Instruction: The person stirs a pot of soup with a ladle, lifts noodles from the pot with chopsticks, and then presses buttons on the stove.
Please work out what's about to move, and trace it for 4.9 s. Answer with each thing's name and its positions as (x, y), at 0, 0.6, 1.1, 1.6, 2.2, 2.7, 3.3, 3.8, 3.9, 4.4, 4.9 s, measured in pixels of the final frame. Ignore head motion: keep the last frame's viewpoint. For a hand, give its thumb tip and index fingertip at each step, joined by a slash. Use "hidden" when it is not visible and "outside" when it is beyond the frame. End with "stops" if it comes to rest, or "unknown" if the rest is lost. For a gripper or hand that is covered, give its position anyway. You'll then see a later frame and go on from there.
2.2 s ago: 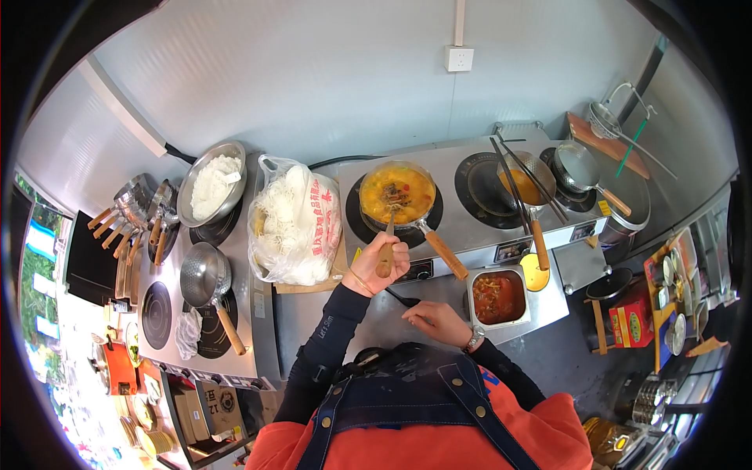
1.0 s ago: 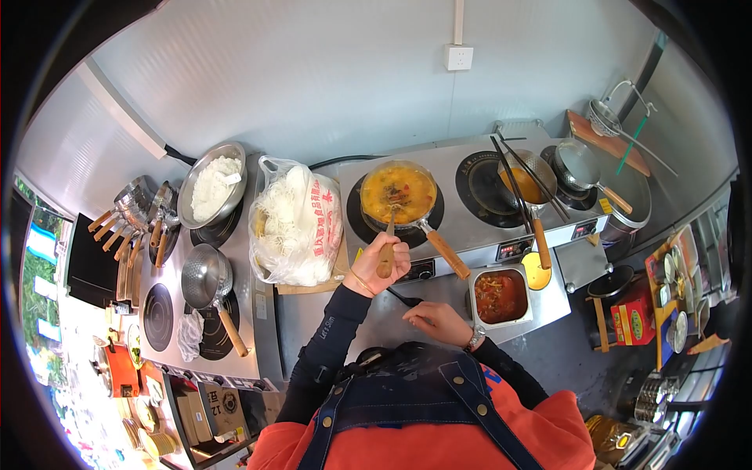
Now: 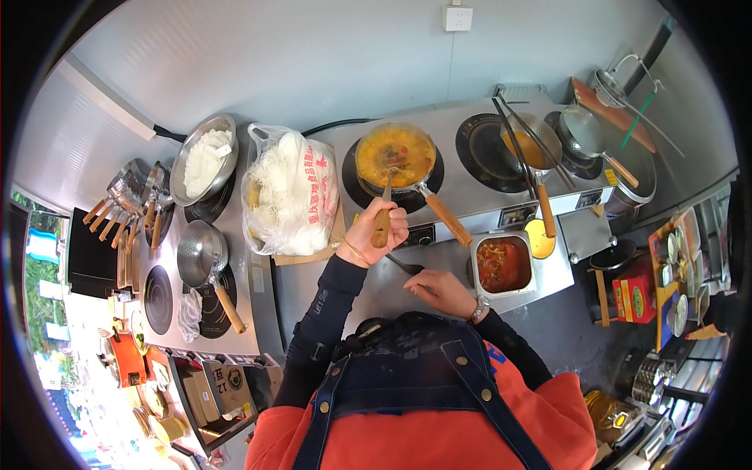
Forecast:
metal ladle with wooden handle: (387, 192) (388, 191) (387, 192) (387, 194) (385, 195) (377, 194) stops
pair of long dark chopsticks: (517, 148) (517, 148) (517, 148) (517, 148) (521, 148) (513, 149) (447, 156) (463, 158) (465, 155) (473, 113) (470, 137)
right hand: (417, 289)/(411, 287) (417, 289)/(411, 287) (417, 290)/(410, 288) (418, 291)/(411, 288) (544, 183)/(534, 172) (518, 172)/(517, 167) (452, 155)/(455, 156) (490, 157)/(485, 160) (496, 156)/(491, 159) (520, 123)/(515, 127) (496, 135)/(492, 139)

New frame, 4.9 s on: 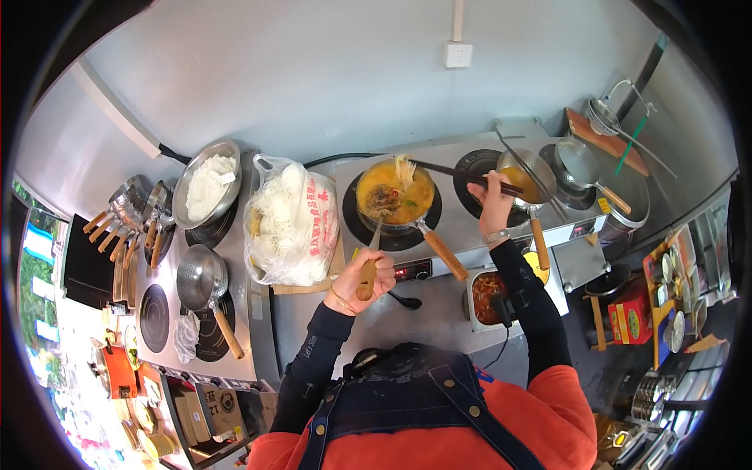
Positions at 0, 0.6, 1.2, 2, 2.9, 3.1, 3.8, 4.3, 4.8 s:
pair of long dark chopsticks: (468, 176) (452, 201) (437, 200) (447, 192) (466, 209) (468, 201) (462, 194) (455, 197) (448, 197)
right hand: (492, 174)/(488, 178) (460, 195)/(462, 199) (445, 199)/(442, 202) (467, 180)/(466, 190) (504, 209)/(495, 214) (511, 206)/(501, 210) (493, 191)/(485, 198) (469, 192)/(470, 197) (461, 194)/(457, 199)

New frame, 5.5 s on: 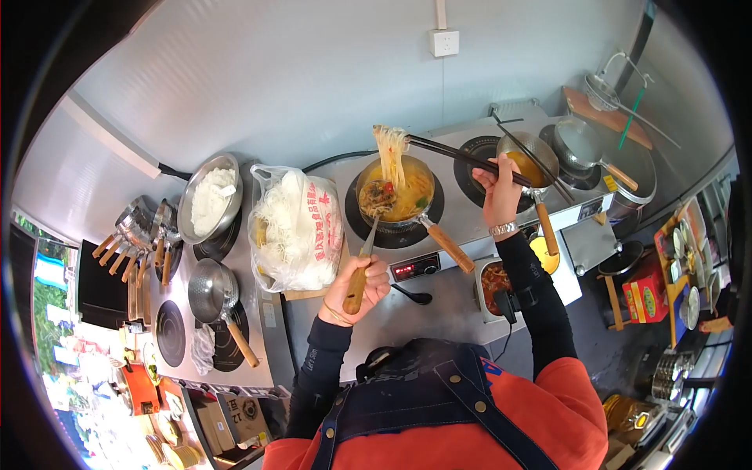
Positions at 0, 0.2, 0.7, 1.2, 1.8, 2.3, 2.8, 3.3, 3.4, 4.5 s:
pair of long dark chopsticks: (469, 159) (462, 173) (458, 200) (459, 212) (456, 220) (455, 220) (451, 235) (455, 232) (455, 231) (452, 166)
right hand: (503, 157)/(494, 164) (488, 168)/(481, 177) (473, 197)/(474, 200) (496, 199)/(489, 210) (490, 208)/(483, 219) (490, 209)/(484, 219) (484, 232)/(479, 239) (495, 226)/(488, 235) (496, 223)/(489, 232) (466, 155)/(467, 163)

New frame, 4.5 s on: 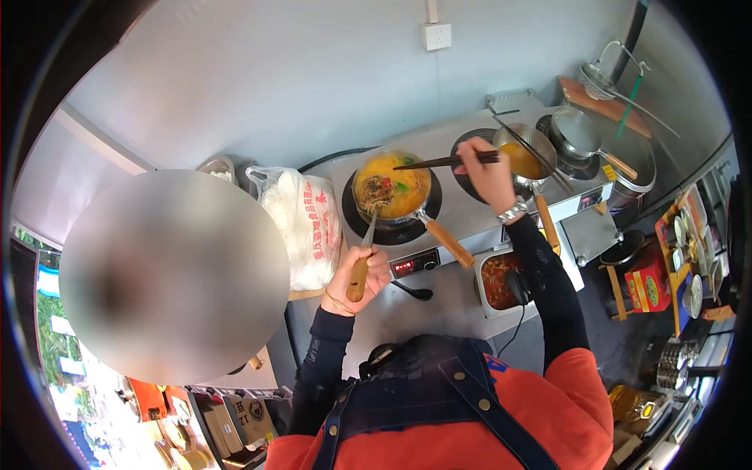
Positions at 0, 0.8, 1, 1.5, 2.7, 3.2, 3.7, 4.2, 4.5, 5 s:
metal ladle with wooden handle: (369, 235) (367, 234) (367, 235) (367, 238) (364, 236) (359, 244) (354, 251) (361, 248) stops
pair of long dark chopsticks: (447, 161) (433, 186) (425, 185) (428, 185) (420, 175) (442, 177) (428, 191) (440, 198) (452, 188) (468, 196)
left hand: (369, 250)/(373, 254) (367, 250)/(370, 254) (366, 252)/(369, 256) (366, 254)/(369, 259) (365, 255)/(365, 263) (372, 252)/(370, 265) (371, 251)/(372, 261) (378, 239)/(382, 252) stops
right hand: (461, 149)/(462, 157) (438, 177)/(442, 178) (429, 184)/(431, 183) (432, 183)/(433, 182) (430, 171)/(430, 174) (448, 157)/(453, 167) (436, 174)/(441, 181) (458, 176)/(461, 162) (492, 173)/(491, 172) (495, 183)/(495, 184)

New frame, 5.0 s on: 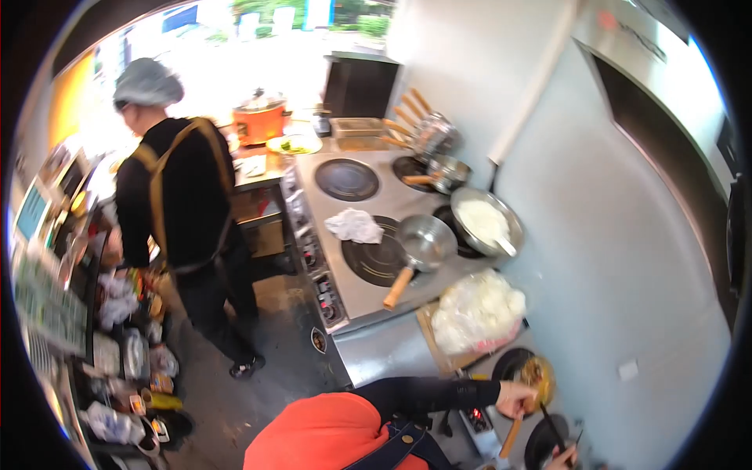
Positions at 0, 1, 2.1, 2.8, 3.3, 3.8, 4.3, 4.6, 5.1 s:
metal ladle with wooden handle: (526, 389) (545, 398) (546, 394) (544, 394) (543, 393) (537, 394) (535, 394) (537, 396) (545, 396)
pair of long dark chopsticks: (556, 435) (549, 440) (567, 450) stops
right hand: (575, 445)/(570, 445) (542, 457)/(545, 456) outside/(565, 462) (452, 435)/(468, 417) (451, 429)/(469, 413) stops

